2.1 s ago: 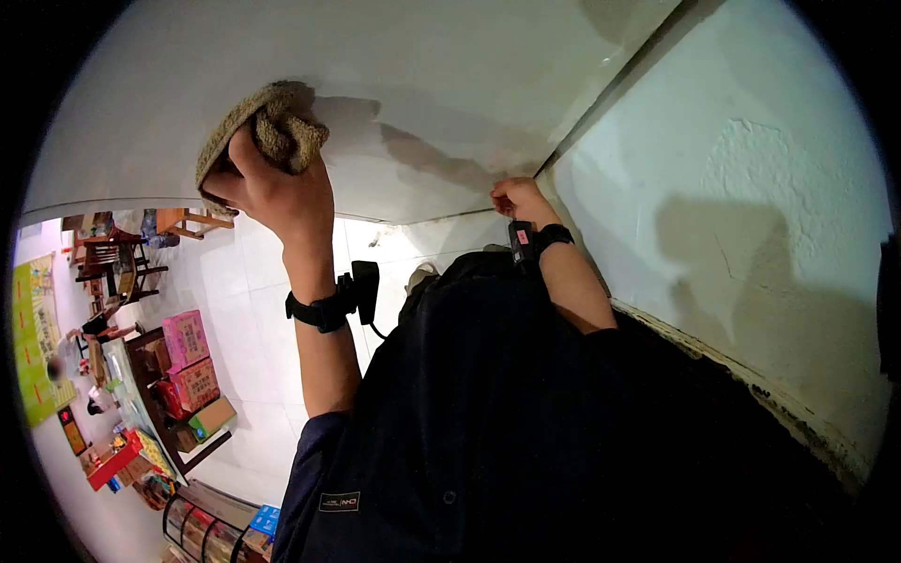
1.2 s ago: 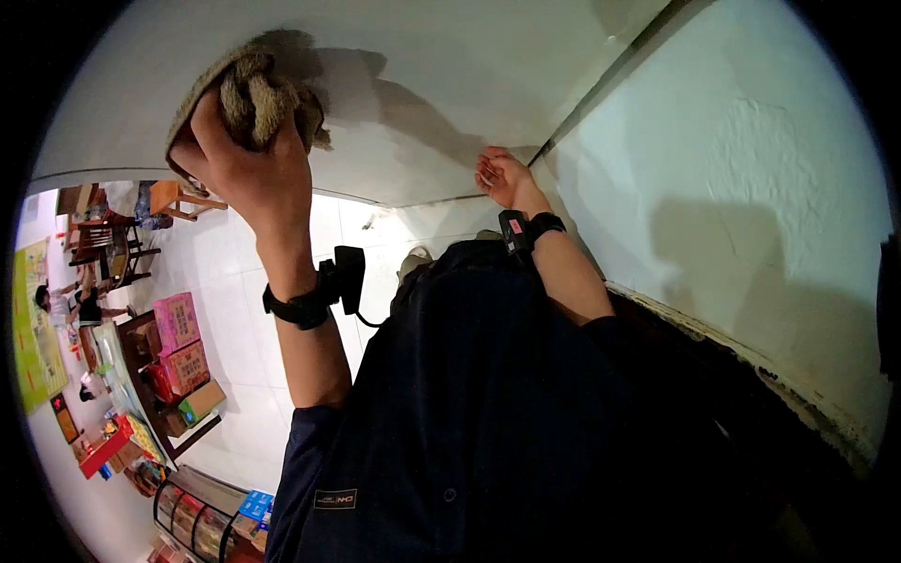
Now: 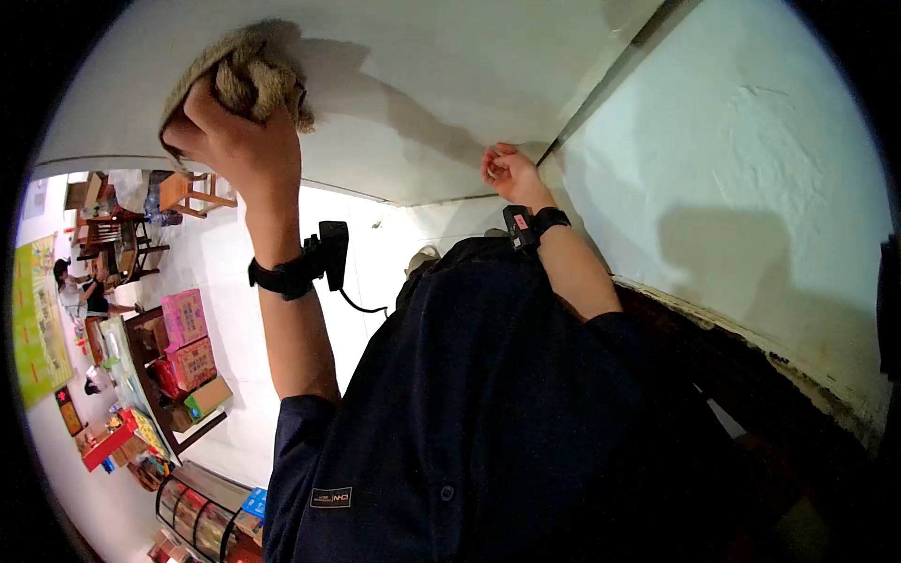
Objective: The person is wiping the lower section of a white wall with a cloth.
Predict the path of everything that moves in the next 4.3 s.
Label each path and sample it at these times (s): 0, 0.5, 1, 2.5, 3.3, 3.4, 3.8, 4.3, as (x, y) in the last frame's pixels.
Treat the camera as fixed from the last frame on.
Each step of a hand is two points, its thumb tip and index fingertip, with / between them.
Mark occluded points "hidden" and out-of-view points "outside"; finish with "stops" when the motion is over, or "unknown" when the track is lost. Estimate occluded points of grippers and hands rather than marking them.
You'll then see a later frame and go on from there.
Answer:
olive-tan terry cloth: (239, 80) (308, 123) (250, 91) (294, 103) (247, 100) (245, 99) (286, 99) (333, 128)
left hand: (268, 87)/(210, 80) (326, 132)/(290, 107) (274, 98)/(219, 83) (321, 113)/(283, 82) (283, 108)/(229, 84) (276, 109)/(223, 84) (330, 113)/(284, 87) (362, 137)/(341, 103)
right hand: (494, 154)/(497, 143) (491, 136)/(490, 139) (498, 138)/(495, 145) (497, 140)/(498, 142) (509, 158)/(509, 157) (506, 150)/(508, 149) (500, 143)/(500, 150) (507, 141)/(509, 148)

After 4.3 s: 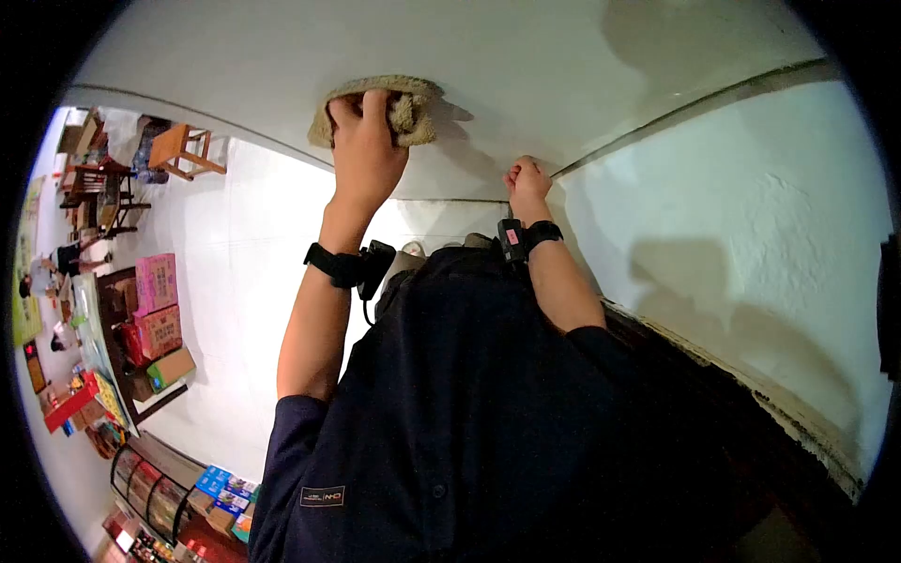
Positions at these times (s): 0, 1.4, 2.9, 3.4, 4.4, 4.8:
olive-tan terry cloth: (377, 108) (340, 98) (327, 82) (333, 54) (338, 41) (348, 85)
left hand: (403, 124)/(394, 85) (357, 117)/(336, 75) (357, 96)/(331, 54) (363, 66)/(330, 31) (379, 50)/(345, 6) (385, 90)/(354, 60)

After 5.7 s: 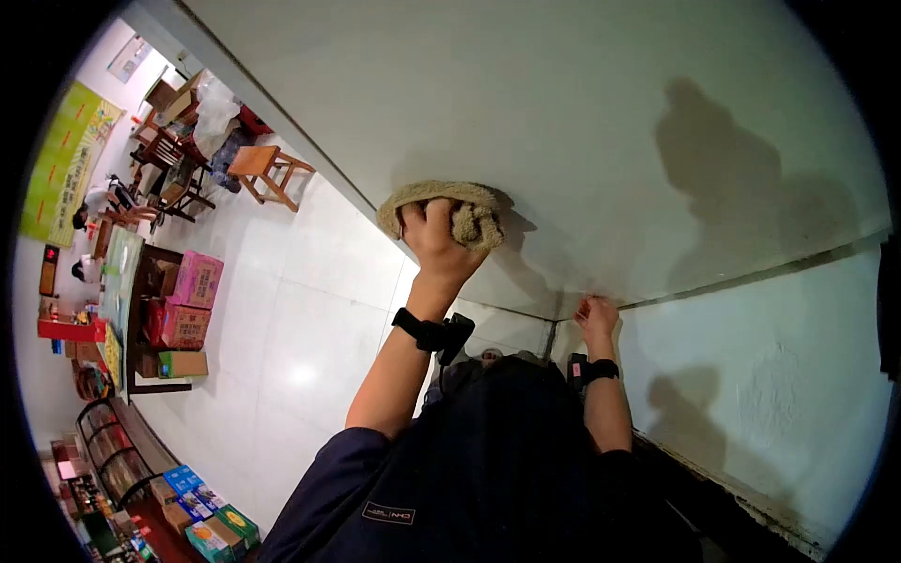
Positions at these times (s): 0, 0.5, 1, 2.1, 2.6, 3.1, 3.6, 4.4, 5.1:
olive-tan terry cloth: (446, 208) (469, 206) (478, 210) (374, 170) stops
left hand: (490, 209)/(459, 193) (511, 212)/(482, 187) (520, 226)/(497, 196) (421, 201)/(380, 156) (406, 208)/(381, 148) (422, 200)/(375, 155) (421, 206)/(370, 160) (422, 199)/(381, 160) (421, 201)/(380, 159)
right hand: (590, 291)/(586, 295) (589, 291)/(585, 294) (589, 292)/(587, 297) (575, 307)/(599, 298) (561, 305)/(595, 290) (563, 295)/(593, 284) (562, 293)/(588, 283) (589, 280)/(587, 281) (592, 281)/(597, 288)

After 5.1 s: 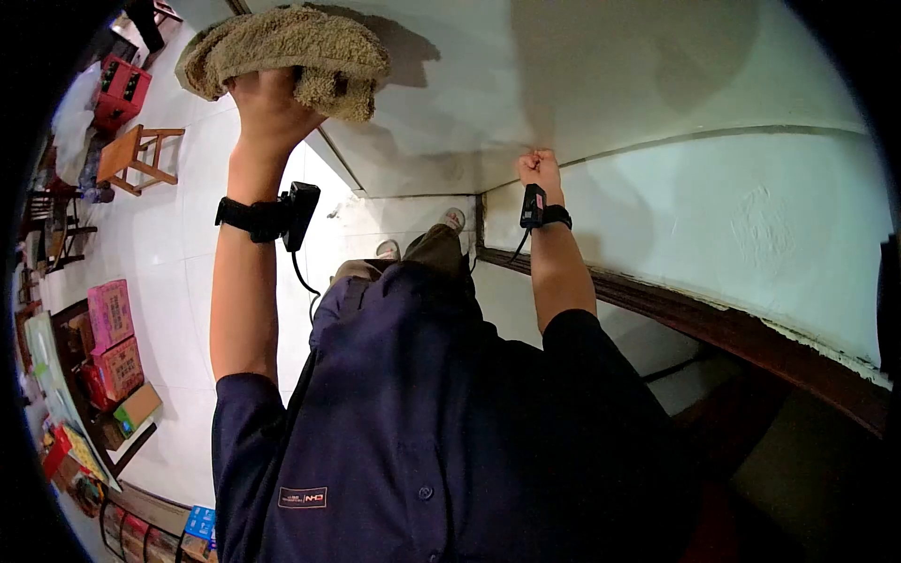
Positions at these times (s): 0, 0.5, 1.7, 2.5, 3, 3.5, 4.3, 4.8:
olive-tan terry cloth: (286, 56) (284, 56) (367, 106) (268, 55) stops
left hand: (357, 82)/(309, 27) (354, 73)/(318, 29) (378, 128)/(385, 106) (342, 47)/(295, 18) (350, 54)/(302, 20) (348, 53)/(294, 16) (348, 60)/(290, 28) (356, 59)/(293, 22)
right hand: (535, 146)/(541, 153) (535, 165)/(540, 173) (524, 140)/(525, 146) (536, 175)/(539, 170) (528, 145)/(523, 145) (530, 146)/(529, 148) (529, 153)/(530, 157) (537, 149)/(541, 153)

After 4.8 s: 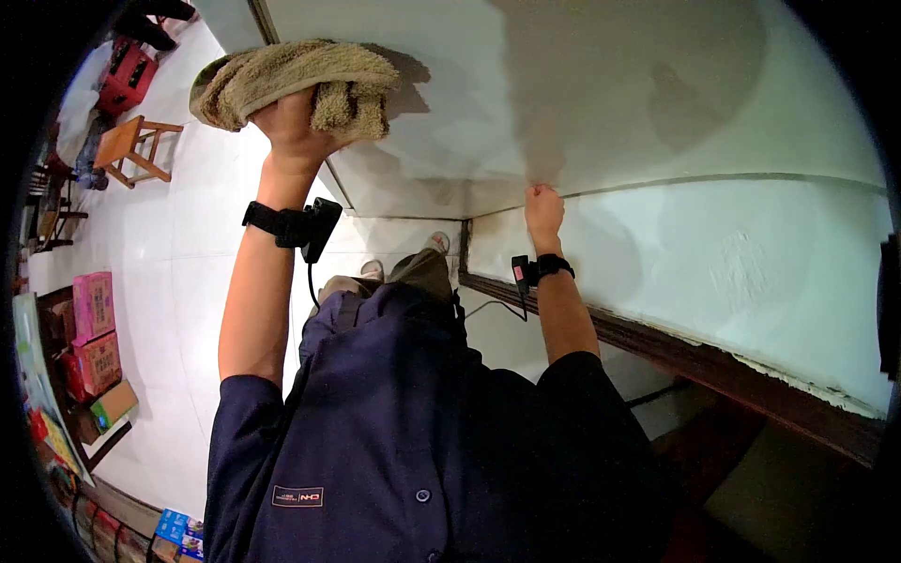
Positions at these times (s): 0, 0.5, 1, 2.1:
olive-tan terry cloth: (297, 83) (402, 157) (519, 204) (703, 154)
left hand: (381, 93)/(331, 50) (421, 171)/(402, 137) (531, 261)/(533, 198) (350, 91)/(241, 80)
right hand: (530, 186)/(533, 190) (458, 217)/(454, 211) (543, 227)/(523, 198) (670, 146)/(694, 139)

